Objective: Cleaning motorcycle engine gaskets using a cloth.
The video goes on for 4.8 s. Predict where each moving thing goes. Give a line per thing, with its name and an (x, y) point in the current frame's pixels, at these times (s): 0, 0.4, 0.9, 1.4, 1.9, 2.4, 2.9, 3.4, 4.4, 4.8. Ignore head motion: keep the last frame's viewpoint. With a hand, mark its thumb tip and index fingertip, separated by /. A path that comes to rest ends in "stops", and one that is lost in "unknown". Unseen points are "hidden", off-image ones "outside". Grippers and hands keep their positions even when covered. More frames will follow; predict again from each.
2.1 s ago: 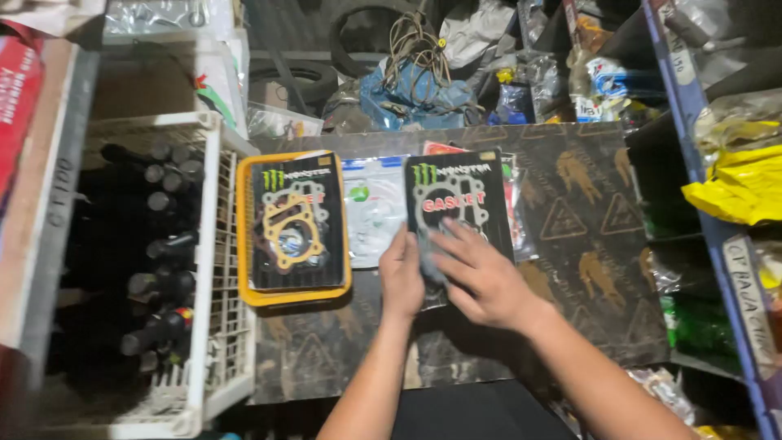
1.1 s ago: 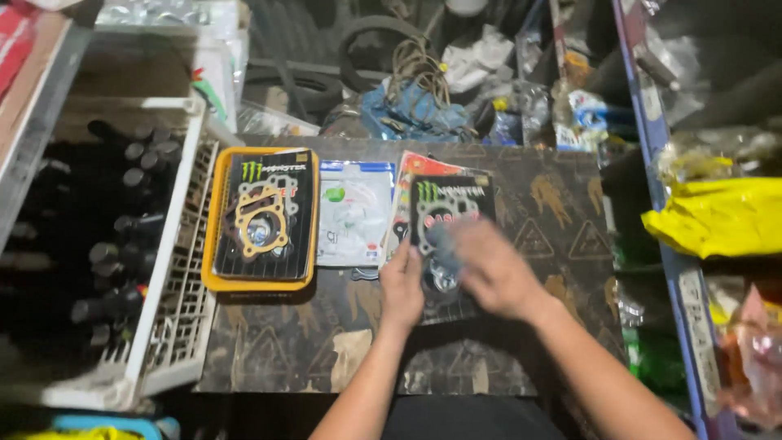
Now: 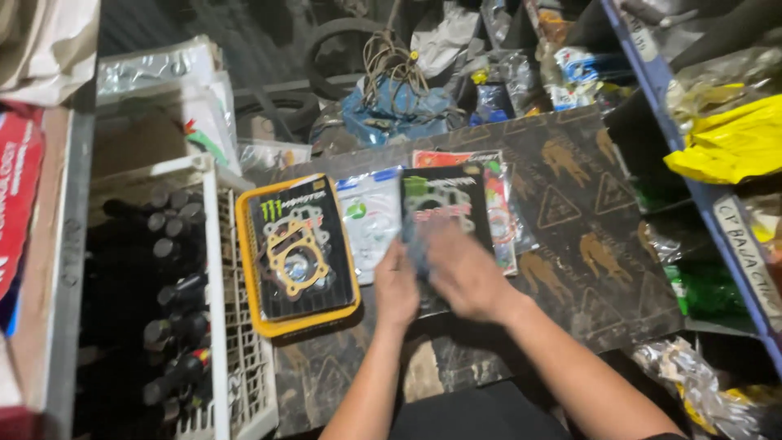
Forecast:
black Monster gasket pack: (448, 238) (488, 237) (474, 221) (460, 237) (461, 225) (468, 232) (458, 237) (458, 237) (469, 236) (458, 235)
small blue-grey cloth: (418, 244) (464, 212) (466, 253) (465, 209) (449, 261) (476, 199) (429, 199) (452, 222) (477, 199) (442, 229)
left hand: (408, 250)/(410, 234) (449, 250)/(451, 229) (436, 236)/(435, 218) (420, 244)/(426, 228) (419, 239)/(435, 231) (429, 242)/(429, 222) (419, 242)/(425, 223) (427, 241)/(428, 218) (434, 237)/(439, 216) (422, 240)/(424, 218)
right hand: (438, 260)/(430, 226) (475, 231)/(473, 199) (490, 276)/(469, 249) (462, 230)/(472, 210) (459, 283)/(457, 267) (483, 213)/(481, 190) (434, 207)/(429, 180) (465, 225)/(455, 205) (505, 192)/(494, 176) (460, 245)/(445, 224)

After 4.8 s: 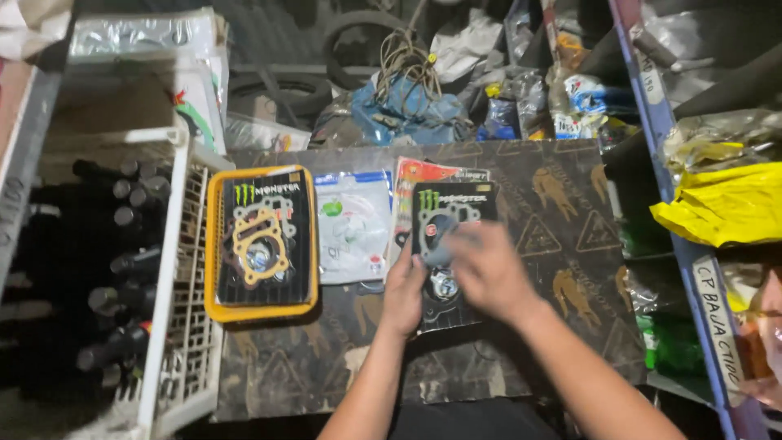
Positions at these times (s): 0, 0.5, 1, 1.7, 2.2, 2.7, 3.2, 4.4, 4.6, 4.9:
black Monster gasket pack: (456, 254) (440, 257) (427, 255) (445, 247) (453, 256) (429, 238) (453, 252) (431, 242) (441, 244) (454, 252)
small blue-grey cloth: (440, 247) (417, 237) (417, 250) (431, 261) (436, 229) (412, 269) (432, 229) (428, 269) (417, 239) (422, 236)
left hand: (418, 257)/(422, 233) (404, 261)/(408, 238) (390, 258)/(400, 236) (407, 256)/(412, 234) (415, 258)/(418, 236) (388, 243)/(394, 221) (409, 253)/(421, 231) (390, 245)/(394, 224) (404, 244)/(408, 224) (424, 258)/(421, 231)
right hand: (457, 265)/(443, 242) (417, 253)/(418, 225) (427, 262)/(421, 246) (444, 272)/(439, 264) (442, 238)/(441, 233) (430, 270)/(414, 253) (448, 229)/(443, 222) (439, 272)/(437, 263) (421, 267)/(420, 252) (441, 245)/(437, 244)

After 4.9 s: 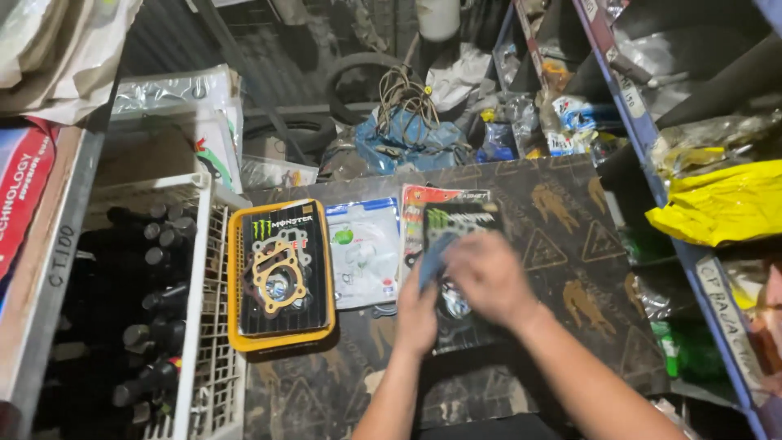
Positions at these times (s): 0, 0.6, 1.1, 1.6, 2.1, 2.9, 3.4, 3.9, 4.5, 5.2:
black Monster gasket pack: (466, 273) (471, 282) (460, 266) (467, 273) (462, 272) (441, 246) (464, 267) (471, 249) (473, 264) (483, 258)
small blue-grey cloth: (434, 259) (462, 237) (448, 262) (460, 246) (437, 262) (426, 285) (465, 227) (459, 256) (474, 229) (466, 253)
left hand: (436, 281)/(432, 254) (425, 281)/(430, 259) (422, 264)/(426, 244) (427, 277)/(425, 256) (422, 278)/(423, 263) (401, 260)/(406, 238) (427, 267)/(431, 248) (440, 255)/(440, 238) (438, 269)/(441, 250) (439, 265)/(445, 249)
right hand: (452, 267)/(449, 266) (473, 254)/(470, 234) (447, 278)/(445, 262) (471, 260)/(464, 251) (448, 275)/(441, 271) (441, 302)/(424, 285) (470, 246)/(461, 231) (469, 271)/(462, 254) (481, 250)/(478, 233) (480, 259)/(466, 252)

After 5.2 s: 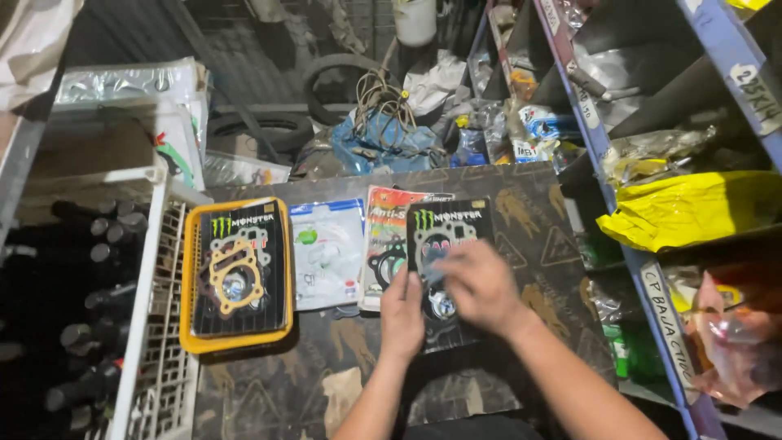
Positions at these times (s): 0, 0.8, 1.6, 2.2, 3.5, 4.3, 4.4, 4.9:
black Monster gasket pack: (453, 273) (422, 268) (425, 263) (399, 268) (391, 260) (408, 275) (399, 259) (430, 272)
small blue-grey cloth: (434, 268) (420, 271) (410, 279) (365, 260) (379, 254) (371, 260) (375, 274) (415, 239)
left hand: (408, 279)/(417, 263) (378, 271)/(387, 254) (385, 273)/(386, 256) (353, 273)/(360, 253) (354, 273)/(357, 251) (366, 276)/(372, 257) (357, 267)/(362, 246) (388, 279)/(395, 259)
right hand: (448, 274)/(434, 268) (437, 288)/(427, 277) (431, 292)/(419, 284) (373, 270)/(369, 268) (396, 276)/(379, 248) (385, 272)/(369, 268) (391, 291)/(376, 279) (426, 257)/(414, 241)

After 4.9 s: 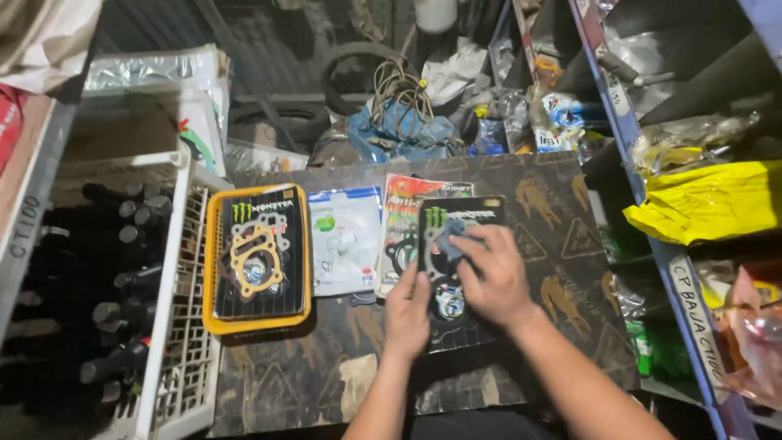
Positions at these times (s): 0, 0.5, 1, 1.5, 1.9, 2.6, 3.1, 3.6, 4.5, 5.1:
black Monster gasket pack: (463, 271) (417, 261) (442, 271) (441, 258) (429, 261) (440, 252) (447, 253) (423, 249) (404, 240) (409, 245)
small blue-grey cloth: (451, 238) (408, 254) (428, 233) (428, 262) (428, 239) (437, 225) (413, 246) (427, 228) (390, 273) (376, 269)
left hand: (421, 278)/(426, 258) (373, 265)/(385, 243) (397, 275)/(406, 253) (395, 270)/(404, 249) (383, 267)/(388, 247) (394, 260)/(403, 238) (404, 257)/(405, 242) (381, 254)/(387, 231) (370, 255)/(371, 241) (361, 248)/(369, 235)
right hand: (462, 256)/(451, 240) (423, 270)/(408, 255) (434, 244)/(421, 235) (450, 274)/(431, 266) (443, 254)/(431, 243) (449, 237)/(441, 228) (428, 261)/(413, 246) (437, 241)/(429, 234) (408, 274)/(392, 267) (386, 278)/(375, 268)

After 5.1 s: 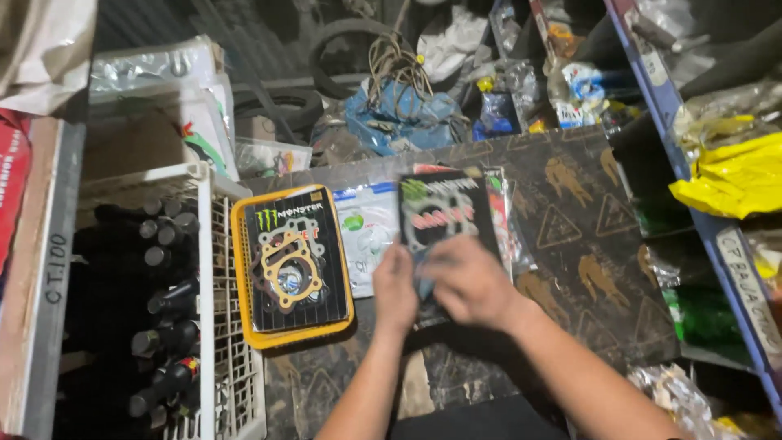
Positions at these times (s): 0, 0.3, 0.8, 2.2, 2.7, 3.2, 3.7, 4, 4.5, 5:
black Monster gasket pack: (452, 247) (458, 242) (451, 244) (444, 238) (461, 248) (467, 255) (452, 247) (433, 238) (460, 251) (460, 226)
small blue-grey cloth: (424, 274) (432, 277) (443, 246) (429, 276) (448, 236) (451, 204) (439, 245) (411, 253) (452, 194) (446, 247)
left hand: (404, 252)/(408, 236) (411, 248)/(418, 229) (410, 253)/(411, 233) (402, 254)/(405, 232) (414, 256)/(419, 234) (425, 261)/(429, 238) (409, 257)/(412, 235) (387, 249)/(392, 227) (412, 251)/(422, 232) (415, 236)/(423, 216)
right hand: (434, 283)/(423, 274) (441, 285)/(430, 281) (454, 260)/(451, 251) (434, 291)/(436, 281) (452, 252)/(451, 239) (459, 238)/(448, 203) (457, 265)/(441, 252) (430, 271)/(421, 257) (450, 219)/(452, 203) (460, 268)/(454, 255)

